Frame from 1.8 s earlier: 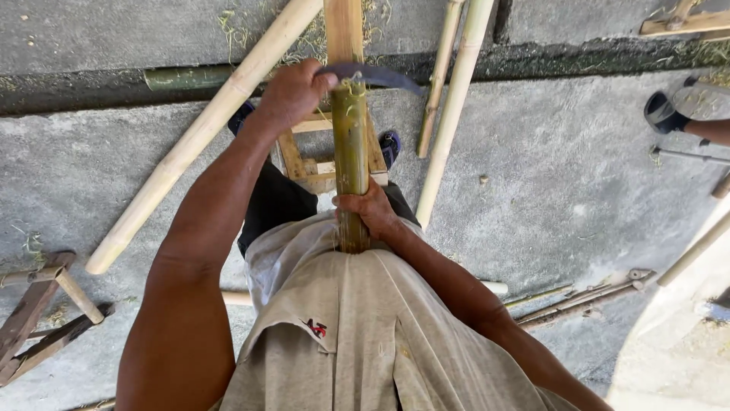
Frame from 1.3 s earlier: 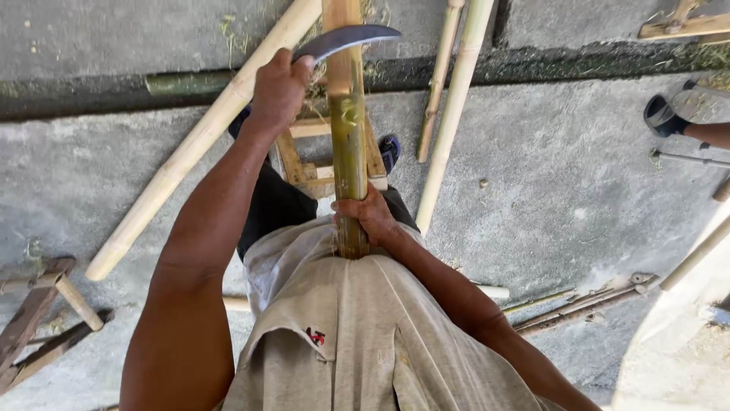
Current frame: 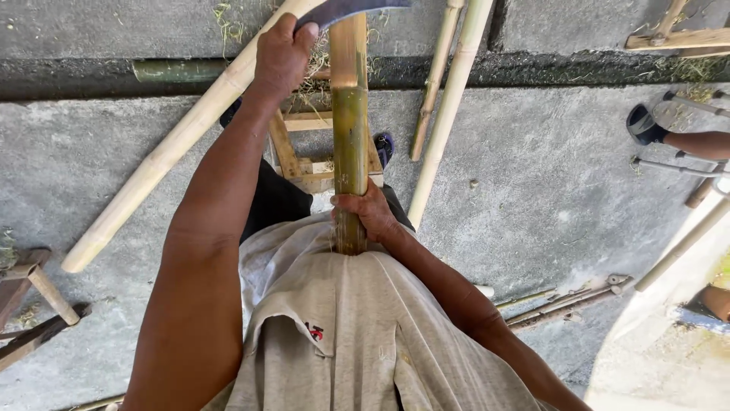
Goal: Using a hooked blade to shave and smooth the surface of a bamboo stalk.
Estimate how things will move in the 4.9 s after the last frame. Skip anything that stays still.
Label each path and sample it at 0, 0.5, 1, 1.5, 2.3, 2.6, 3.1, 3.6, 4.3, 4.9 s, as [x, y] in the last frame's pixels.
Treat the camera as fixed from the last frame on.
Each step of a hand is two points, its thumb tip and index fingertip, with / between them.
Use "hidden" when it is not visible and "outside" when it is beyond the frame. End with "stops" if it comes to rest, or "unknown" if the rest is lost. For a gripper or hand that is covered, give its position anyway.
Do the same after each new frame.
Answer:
curved hooked blade: [342, 7] [353, 32] [361, 47] [361, 75] [375, 75] [362, 53] [344, 27] [312, 67] [350, 9] [350, 55]
partly shaved green bamboo stalk: [350, 112] [347, 118] [350, 114] [348, 115] [349, 107] [354, 97] [360, 87] [363, 79] [353, 103] [353, 103]
left hand: [314, 24]/[307, 39] [321, 50]/[316, 59] [328, 60]/[320, 74] [330, 81]/[331, 78] [344, 73]/[338, 81] [329, 70]/[318, 82] [314, 60]/[309, 78] [291, 101]/[289, 117] [331, 23]/[316, 40] [331, 66]/[318, 77]
right hand: [335, 202]/[342, 184] [336, 205]/[340, 190] [337, 204]/[343, 188] [339, 207]/[343, 192] [344, 188]/[335, 172] [335, 179]/[343, 165] [329, 162]/[339, 153] [350, 160]/[349, 151] [374, 1]/outside [367, 57]/[376, 44]

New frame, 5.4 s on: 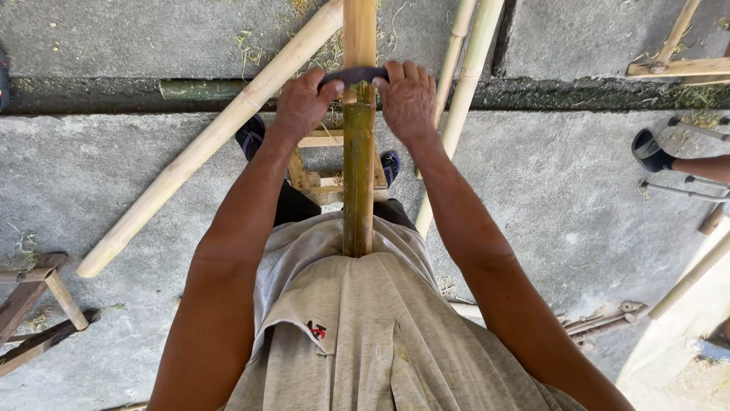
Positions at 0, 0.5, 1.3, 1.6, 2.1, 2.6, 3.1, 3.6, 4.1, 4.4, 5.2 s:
curved hooked blade: [359, 74] [358, 57] [358, 101] [356, 53] [363, 59] [363, 79] [367, 100] [369, 74] [379, 103] [374, 75] [370, 72]
partly shaved green bamboo stalk: [358, 121] [358, 121] [358, 121] [358, 121] [358, 121] [358, 121] [358, 121] [371, 138] [369, 131] stops
left hand: [339, 86]/[328, 95] [340, 67]/[330, 78] [342, 112]/[333, 114] [339, 65]/[324, 77] [342, 68]/[326, 80] [342, 84]/[327, 93] [347, 105]/[331, 111] [341, 88]/[330, 100] [354, 106]/[335, 110] [347, 81]/[335, 90] [343, 84]/[332, 97]
right hand: [375, 85]/[387, 74] [374, 60]/[387, 50] [374, 105]/[386, 91] [373, 57]/[383, 42] [379, 65]/[388, 56] [379, 80]/[388, 73] [383, 106]/[393, 98] [346, 224]/[352, 209] [347, 217]/[355, 196] [349, 215]/[354, 200] [350, 216]/[356, 202]

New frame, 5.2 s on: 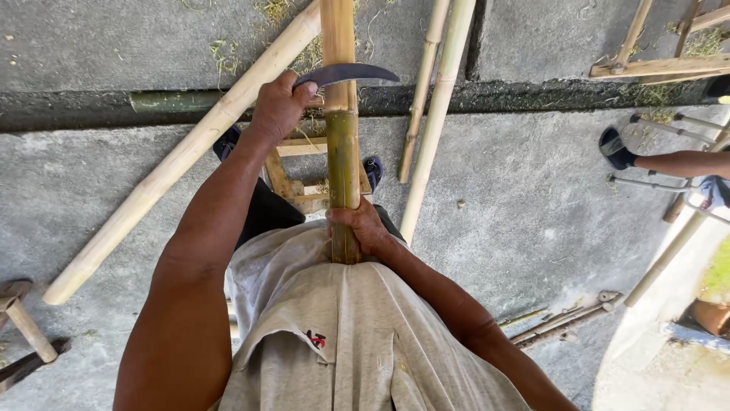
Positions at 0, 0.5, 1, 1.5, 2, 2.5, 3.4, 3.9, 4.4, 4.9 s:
curved hooked blade: [342, 72] [355, 100] [355, 105] [329, 41] [352, 99] [317, 46] [332, 83] [334, 89] [334, 85] [331, 74]
left hand: [316, 84]/[305, 98] [327, 108]/[318, 116] [329, 119]/[328, 116] [302, 61]/[297, 75] [325, 104]/[312, 112] [289, 70]/[286, 87] [313, 90]/[297, 99] [315, 97]/[301, 107] [318, 95]/[307, 104] [312, 83]/[304, 96]
right hand: [330, 215]/[335, 201] [330, 214]/[336, 202] [331, 217]/[334, 209] [331, 220]/[333, 210] [332, 204]/[325, 197] [329, 198]/[333, 185] [358, 81]/[362, 89] [358, 87]/[362, 88] [356, 84]/[365, 82] [353, 69]/[361, 72]

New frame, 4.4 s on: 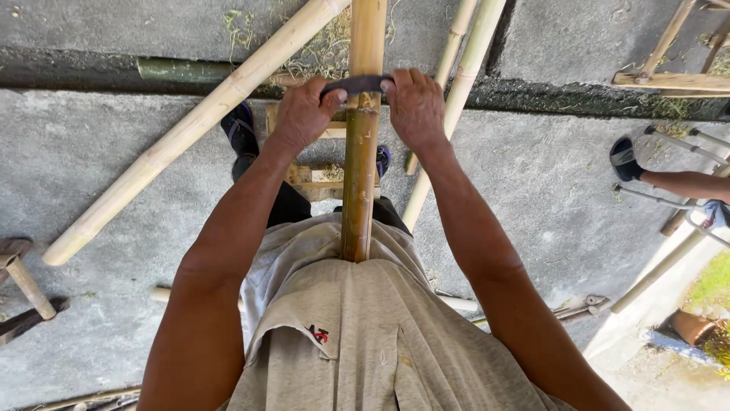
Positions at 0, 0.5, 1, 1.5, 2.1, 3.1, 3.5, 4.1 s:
curved hooked blade: [360, 83] [358, 71] [357, 66] [359, 55] [362, 81] [363, 71] [368, 90] [374, 72]
left hand: [343, 93]/[330, 101] [337, 79]/[327, 91] [341, 76]/[328, 88] [344, 63]/[329, 72] [344, 86]/[330, 99] [343, 76]/[329, 87] [341, 95]/[326, 104] [340, 83]/[331, 93]
right hand: [384, 84]/[393, 82] [381, 68]/[389, 71] [379, 61]/[390, 63] [382, 55]/[391, 54] [385, 80]/[395, 81] [385, 69]/[389, 74] [373, 134]/[417, 102] [341, 218]/[351, 196]

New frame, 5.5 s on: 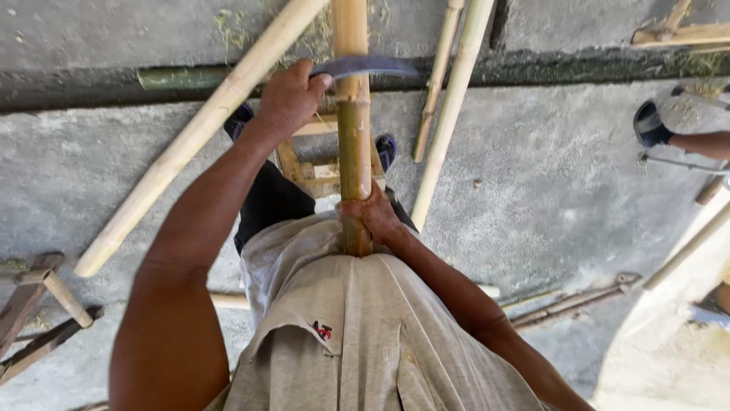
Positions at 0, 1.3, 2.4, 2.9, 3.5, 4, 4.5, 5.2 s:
curved hooked blade: [358, 64] [369, 103] [344, 37] [363, 94] [287, 115] [275, 108] [285, 87] [352, 32]
partly shaved green bamboo stalk: [354, 119] [354, 118] [352, 105] [351, 78] [356, 59] [363, 65] [358, 72] [359, 86]
left hand: [326, 76]/[318, 84] [336, 106]/[330, 112] [316, 61]/[309, 73] [331, 107]/[326, 121] [275, 146]/[274, 164] [269, 138]/[271, 152] [273, 119]/[274, 135] [331, 48]/[311, 63]
right hand: [341, 207]/[350, 185] [342, 203]/[348, 183] [342, 203]/[347, 181] [357, 182]/[337, 175] [346, 154]/[339, 153] [346, 154]/[355, 134] [368, 137]/[375, 128] [376, 38]/[382, 31]

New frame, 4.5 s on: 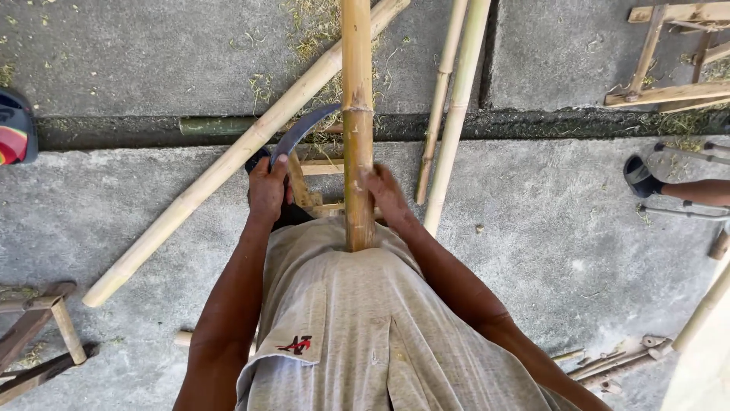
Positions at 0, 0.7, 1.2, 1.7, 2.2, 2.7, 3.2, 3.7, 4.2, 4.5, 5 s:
curved hooked blade: [297, 131] [353, 91] [351, 88] [357, 96] [359, 102] [356, 99] [357, 84] [358, 104] [353, 99] [356, 110] [357, 97]
left hand: [285, 157]/[285, 171] [335, 101]/[320, 113] [334, 94]/[327, 107] [340, 103]/[330, 115] [341, 106]/[333, 116] [343, 109]/[331, 121] [342, 95]/[335, 107] [343, 109]/[336, 123] [340, 111]/[337, 125] [340, 116]/[333, 126] [342, 107]/[332, 118]
right hand: [365, 171]/[373, 167] [372, 95]/[377, 90] [372, 84]/[379, 85] [378, 91]/[386, 88] [379, 101]/[390, 92] [375, 99]/[387, 96] [375, 85]/[386, 83] [376, 96]/[390, 93] [372, 96]/[386, 96] [372, 105]/[386, 102] [376, 96]/[386, 99]

